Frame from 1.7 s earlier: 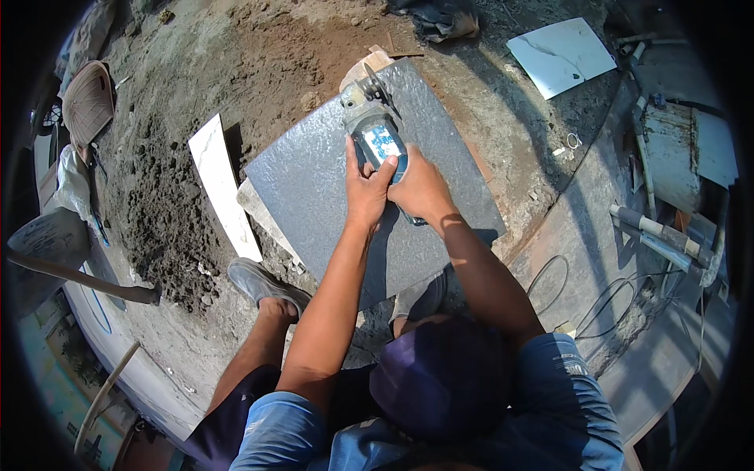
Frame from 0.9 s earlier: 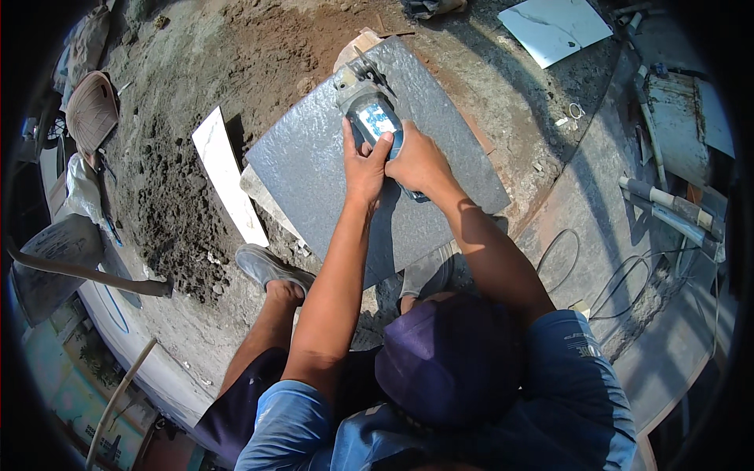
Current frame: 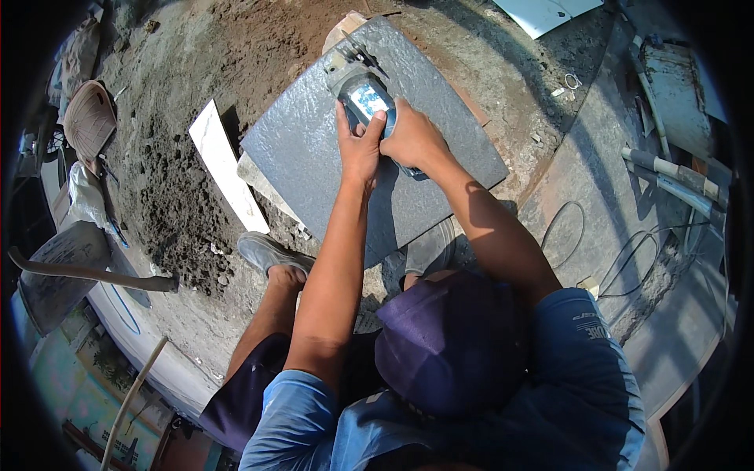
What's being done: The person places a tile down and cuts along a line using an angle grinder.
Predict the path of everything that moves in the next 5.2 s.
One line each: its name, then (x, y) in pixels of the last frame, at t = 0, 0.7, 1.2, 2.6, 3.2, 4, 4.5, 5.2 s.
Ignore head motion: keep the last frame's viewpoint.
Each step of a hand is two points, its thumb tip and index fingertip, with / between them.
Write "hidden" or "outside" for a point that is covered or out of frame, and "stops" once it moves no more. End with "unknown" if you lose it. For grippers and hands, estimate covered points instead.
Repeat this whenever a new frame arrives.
blue and grey angle grinder: (366, 98) (368, 101) (371, 102) (377, 110) (379, 112) (383, 117) (384, 118) (389, 122)
left hand: (384, 114)/(341, 102) (386, 116)/(342, 105) (389, 120)/(344, 109) (396, 128)/(351, 114) (397, 130)/(351, 118) (401, 135)/(354, 123) (403, 136)/(355, 124) (407, 141)/(359, 128)
right hand: (384, 142)/(405, 103) (380, 142)/(404, 112) (388, 147)/(408, 110) (387, 151)/(412, 122) (399, 158)/(415, 121) (403, 163)/(417, 126) (406, 166)/(420, 124) (409, 169)/(423, 129)

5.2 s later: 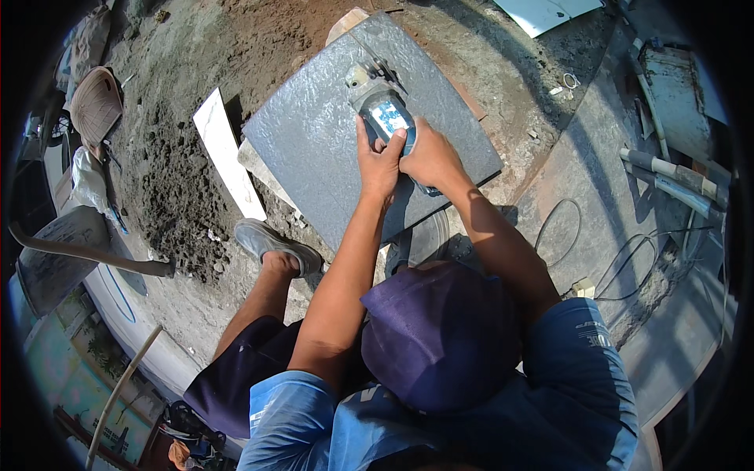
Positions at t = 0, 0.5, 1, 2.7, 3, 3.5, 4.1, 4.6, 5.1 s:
blue and grey angle grinder: (386, 113) (388, 116) (391, 120) (397, 126) (398, 127) (400, 131) (403, 134) stops
left hand: (403, 131)/(358, 118) (405, 134)/(360, 121) (408, 137)/(366, 124) (415, 147)/(370, 130) (416, 148)/(371, 133) (417, 152)/(372, 134) (419, 156)/(375, 138) (403, 190)/(391, 173) (419, 223)/(407, 189)
right hand: (405, 159)/(420, 122) (407, 161)/(421, 127) (405, 163)/(423, 130) (410, 169)/(426, 142) (413, 171)/(428, 144) (414, 172)/(429, 149) (418, 178)/(432, 151) (415, 188)/(435, 150) (413, 191)/(436, 148)

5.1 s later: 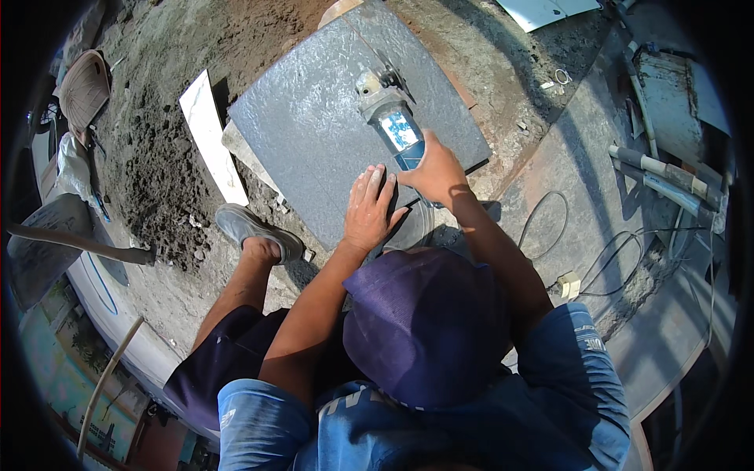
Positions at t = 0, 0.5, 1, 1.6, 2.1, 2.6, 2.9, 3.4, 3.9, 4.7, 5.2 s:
blue and grey angle grinder: (395, 124) (396, 126) (397, 130) (400, 132) (402, 136) (404, 139) (405, 140) (408, 143) (409, 146) (413, 149) (415, 152)
right hand: (399, 176)/(424, 135) (399, 176)/(425, 137) (405, 180)/(426, 142) (409, 183)/(429, 144) (410, 186)/(430, 147) (413, 188)/(432, 148) (413, 190)/(432, 152) (416, 194)/(434, 156) (417, 198)/(437, 159) stops

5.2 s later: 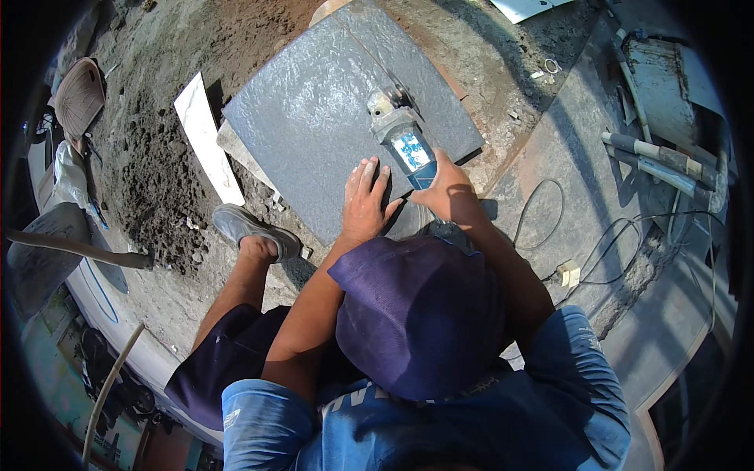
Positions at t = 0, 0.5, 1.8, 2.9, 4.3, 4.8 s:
blue and grey angle grinder: (408, 145) (409, 148) (414, 154) (417, 159) (421, 165) (423, 167)
right hand: (415, 194)/(434, 155) (418, 196)/(436, 158) (421, 202)/(441, 162) (423, 209)/(442, 167) (427, 214)/(447, 173) (428, 215)/(447, 178)

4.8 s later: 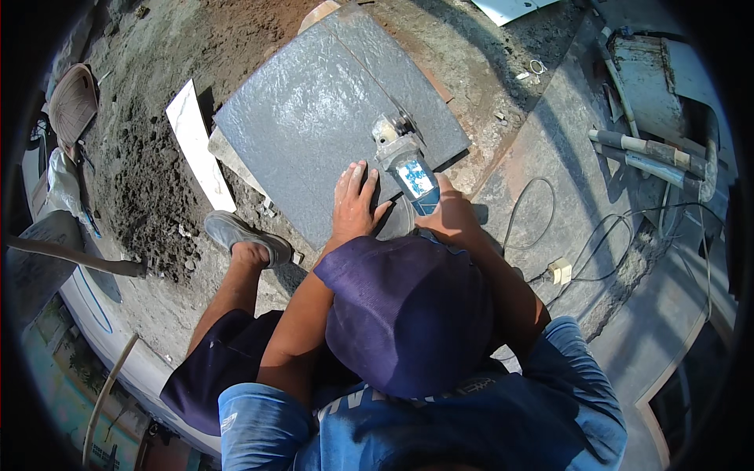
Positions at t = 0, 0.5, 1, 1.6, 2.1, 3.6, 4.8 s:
blue and grey angle grinder: (411, 170) (413, 172) (413, 174) (416, 178) (417, 180) (421, 187) (424, 192)
right hand: (417, 216)/(434, 180) (420, 219)/(438, 180) (419, 222)/(437, 183) (419, 227)/(440, 186) (423, 227)/(439, 186) (430, 234)/(446, 196) (433, 238)/(454, 194)

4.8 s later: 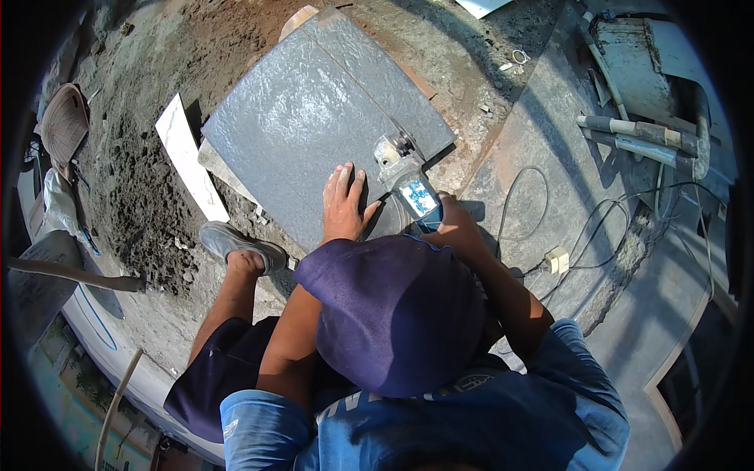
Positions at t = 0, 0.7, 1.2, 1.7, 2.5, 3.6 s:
blue and grey angle grinder: (413, 190) (416, 193) (419, 196) (420, 198) (421, 200) (427, 209)
right hand: (425, 235)/(443, 190) (423, 240)/(441, 201) (421, 241)/(441, 201) (424, 242)/(443, 202) (417, 244)/(444, 206) (424, 250)/(450, 209)

